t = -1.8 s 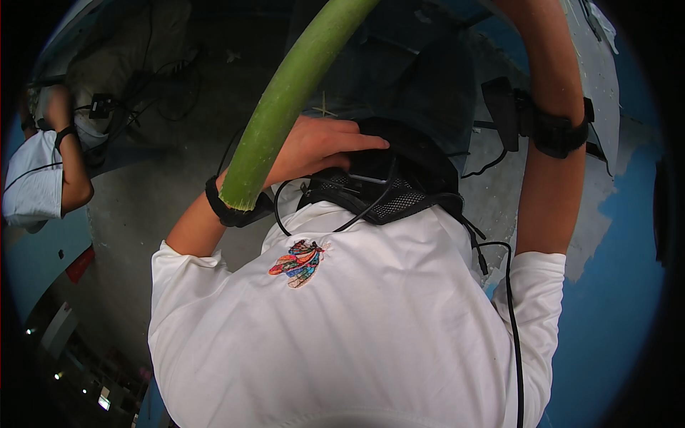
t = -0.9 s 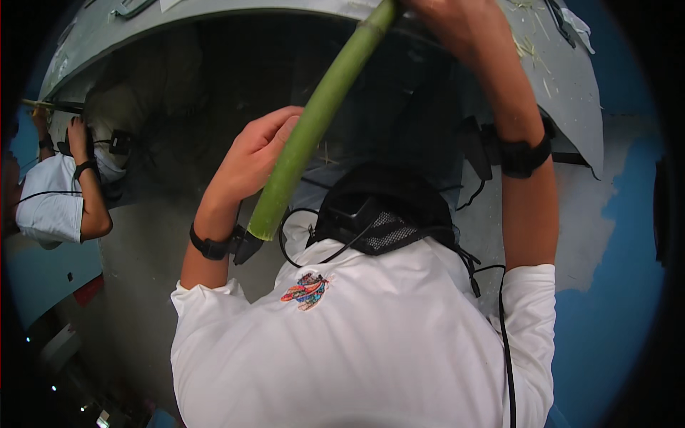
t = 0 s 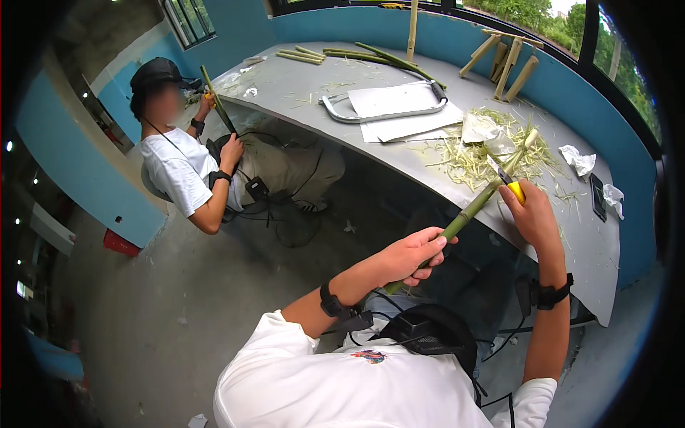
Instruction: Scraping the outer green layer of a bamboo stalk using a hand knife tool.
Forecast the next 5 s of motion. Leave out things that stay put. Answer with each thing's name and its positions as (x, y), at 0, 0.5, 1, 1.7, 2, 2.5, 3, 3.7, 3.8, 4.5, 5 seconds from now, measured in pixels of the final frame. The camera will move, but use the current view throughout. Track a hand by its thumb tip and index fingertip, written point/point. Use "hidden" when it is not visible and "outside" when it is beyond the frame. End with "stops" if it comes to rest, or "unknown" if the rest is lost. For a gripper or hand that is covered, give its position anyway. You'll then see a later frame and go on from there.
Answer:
green bamboo stalk: (472, 209) (469, 207) (477, 210) (472, 208) (474, 203) (472, 205) (467, 209) (463, 214) (468, 205) (460, 216) (457, 215)
yellow utility knife: (512, 186) (509, 191) (519, 188) (504, 205) (508, 198) (508, 201) (506, 200) (505, 198) (506, 197) (517, 190) (499, 199)
left hand: (444, 239)/(455, 244) (445, 245)/(444, 252) (453, 244)/(453, 253) (447, 224)/(452, 241) (451, 222)/(449, 243) (453, 222)/(446, 245) (453, 222)/(446, 246) (452, 225)/(455, 243) (453, 225)/(455, 242) (443, 231)/(447, 246) (441, 226)/(442, 243)
right hand: (500, 190)/(517, 200) (500, 190)/(515, 205) (507, 184)/(522, 206) (489, 205)/(508, 221) (494, 197)/(512, 215) (493, 197)/(509, 214) (490, 197)/(507, 214) (489, 195)/(509, 217) (490, 195)/(511, 217) (501, 187)/(518, 210) (483, 198)/(507, 216)

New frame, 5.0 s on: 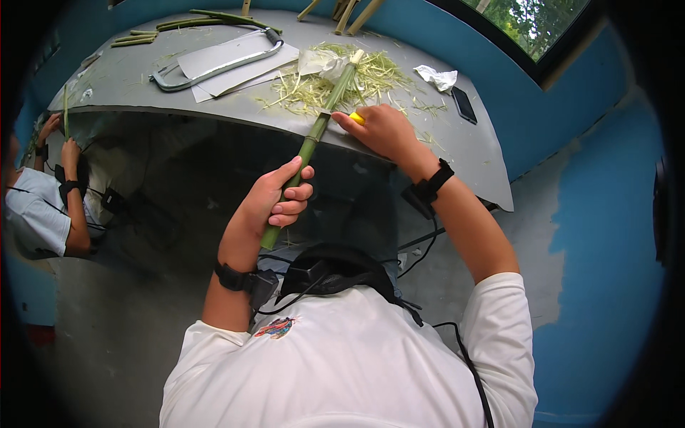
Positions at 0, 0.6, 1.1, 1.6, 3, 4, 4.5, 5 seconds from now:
green bamboo stalk: (311, 142) (312, 143) (314, 143) (337, 140) (342, 135) (355, 124) (341, 119) (339, 127)
yellow utility knife: (354, 118) (377, 101) (393, 122) (387, 126) (422, 90) (460, 85) (469, 79) (443, 85)
left hand: (298, 158)/(304, 176) (294, 165)/(302, 182) (295, 165)/(303, 182) (316, 162)/(313, 192) (316, 158)/(304, 186) (310, 150)/(301, 187) (305, 155)/(299, 185) (300, 161)/(296, 193)
right hand: (336, 120)/(367, 134) (362, 101)/(391, 120) (377, 124)/(400, 137) (370, 126)/(394, 142) (405, 69)/(403, 92) (448, 72)/(434, 88) (466, 64)/(447, 79) (427, 89)/(434, 99)

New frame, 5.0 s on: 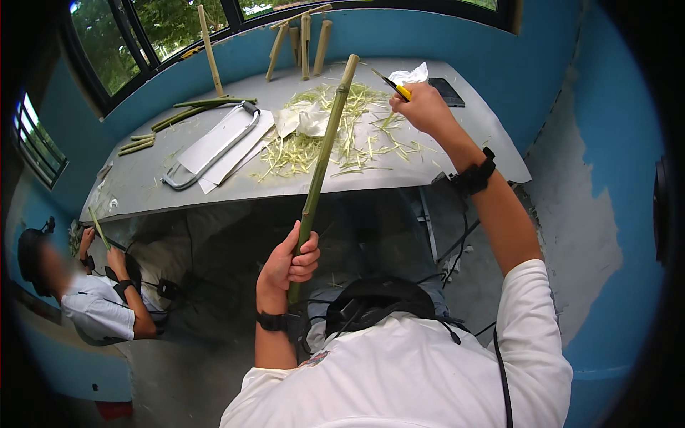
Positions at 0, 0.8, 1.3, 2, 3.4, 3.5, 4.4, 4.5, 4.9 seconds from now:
green bamboo stalk: (318, 180) (335, 188) (312, 196) (307, 198) (306, 227) (306, 228) (293, 244) (291, 237) (292, 199)
yellow utility knife: (401, 91) (400, 102) (415, 110) (349, 147) (345, 167) (346, 166) (351, 167) (350, 167) (360, 124)
left hand: (296, 222)/(300, 252) (303, 229)/(307, 258) (288, 234)/(303, 255) (294, 231)/(311, 249) (296, 244)/(309, 264) (296, 245)/(309, 265) (276, 278)/(288, 295) (279, 277)/(285, 291) (288, 212)/(285, 213)
right hand: (387, 103)/(400, 108) (380, 109)/(385, 111) (395, 114)/(416, 114) (337, 157)/(363, 153) (328, 175)/(359, 174) (328, 174)/(359, 174) (333, 175)/(363, 174) (331, 174)/(362, 173) (336, 128)/(370, 137)

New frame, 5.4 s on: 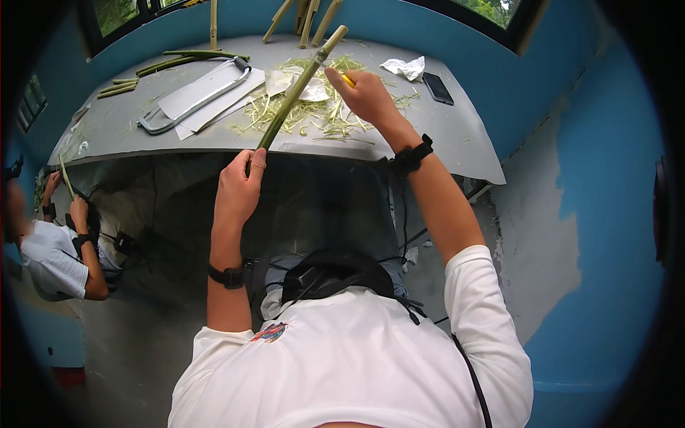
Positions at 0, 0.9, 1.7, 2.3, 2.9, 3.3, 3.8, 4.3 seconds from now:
green bamboo stalk: (265, 144) (274, 154) (308, 157) (298, 149) (306, 157) (301, 178) (285, 183) (299, 178)
yellow utility knife: (347, 79) (345, 89) (384, 91) (363, 93) (361, 106) (358, 124) stops
left hand: (262, 152)/(258, 169) (265, 172)/(272, 190) (299, 171)/(306, 186) (288, 170)/(293, 193) (295, 180)/(296, 202) (293, 193)/(295, 212) (285, 195)/(283, 202) (303, 189)/(293, 208)
right hand: (326, 74)/(350, 95) (330, 80)/(347, 105) (387, 62)/(379, 91) (348, 86)/(364, 106) (352, 102)/(364, 124) (338, 125)/(367, 137) stops

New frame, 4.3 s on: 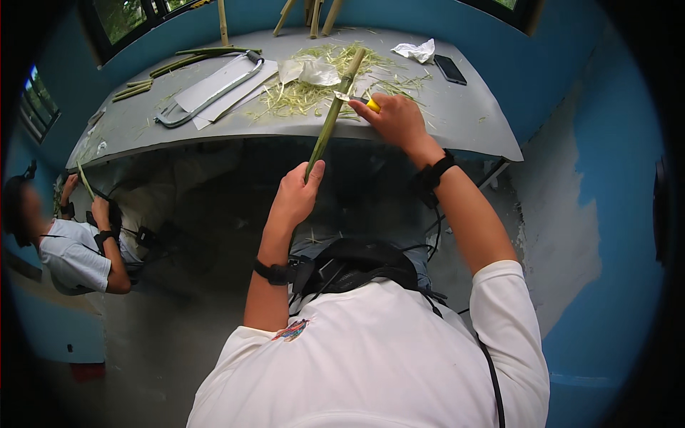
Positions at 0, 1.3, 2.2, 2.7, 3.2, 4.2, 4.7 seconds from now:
green bamboo stalk: (318, 155) (318, 165) (313, 171) (320, 152) (321, 143) (318, 146) (310, 138)
left hand: (322, 164)/(313, 185) (320, 176)/(312, 203) (311, 186)/(304, 211) (319, 160)/(318, 186) (321, 152)/(316, 178) (316, 159)/(309, 183) (312, 142)/(311, 161)
right hand: (351, 107)/(380, 115) (359, 102)/(387, 109) (360, 99)/(386, 104) (355, 107)/(377, 109) (355, 107)/(379, 114) (358, 103)/(381, 106) (363, 98)/(381, 101)

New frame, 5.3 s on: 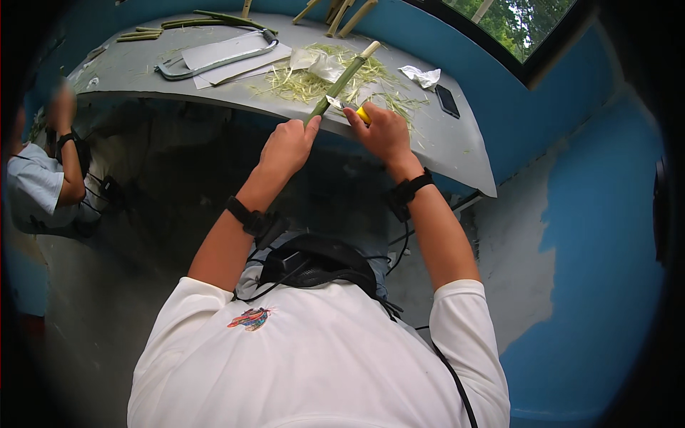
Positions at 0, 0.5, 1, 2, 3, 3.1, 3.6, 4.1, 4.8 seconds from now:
green bamboo stalk: (310, 121) (308, 124) (303, 137) (305, 133) (316, 124) (317, 124) (311, 129) (286, 174) (308, 127)
left hand: (317, 119)/(300, 142) (314, 122)/(297, 145) (307, 138)/(292, 162) (307, 135)/(291, 158) (321, 123)/(312, 148) (322, 124)/(314, 147) (315, 133)/(302, 147) (290, 181)/(278, 198) (313, 128)/(301, 151)

